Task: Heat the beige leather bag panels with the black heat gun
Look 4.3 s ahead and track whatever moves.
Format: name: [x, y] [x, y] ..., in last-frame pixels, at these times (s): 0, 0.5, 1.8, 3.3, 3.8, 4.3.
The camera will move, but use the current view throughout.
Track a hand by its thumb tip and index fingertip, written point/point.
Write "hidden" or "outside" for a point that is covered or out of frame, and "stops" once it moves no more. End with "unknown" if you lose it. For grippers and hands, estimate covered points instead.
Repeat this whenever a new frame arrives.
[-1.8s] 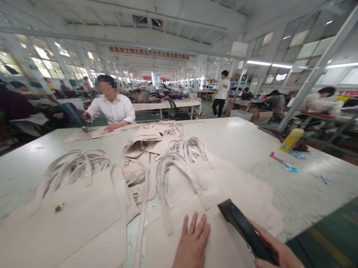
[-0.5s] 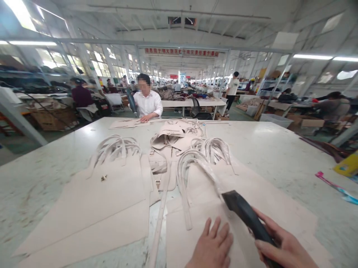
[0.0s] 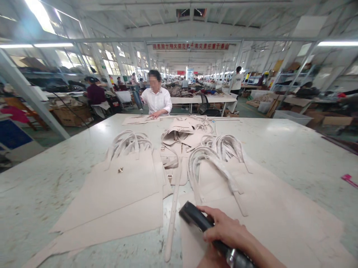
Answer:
black heat gun: [207, 229] [227, 220] outside hidden hidden [258, 246]
beige leather bag panel with handles: [224, 238] [224, 238] [224, 238] [225, 191] [219, 216] [218, 224]
right hand: [208, 240]/[198, 208] [229, 233]/[217, 202] outside unknown

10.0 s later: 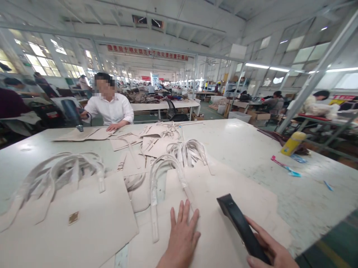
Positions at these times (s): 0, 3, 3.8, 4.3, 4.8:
black heat gun: hidden [164, 256] [183, 260] [176, 238] [191, 229]

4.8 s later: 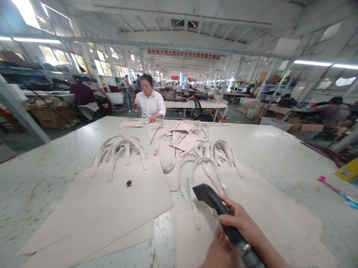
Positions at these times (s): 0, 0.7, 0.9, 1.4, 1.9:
black heat gun: [221, 212] [254, 227] [251, 221] [269, 217] [282, 216]
beige leather bag panel with handles: [213, 231] [215, 227] [219, 227] [223, 223] [220, 217]
right hand: [219, 219]/[213, 194] [264, 242]/[254, 214] [255, 233]/[250, 207] [274, 216]/[268, 205] [287, 223]/[285, 210]

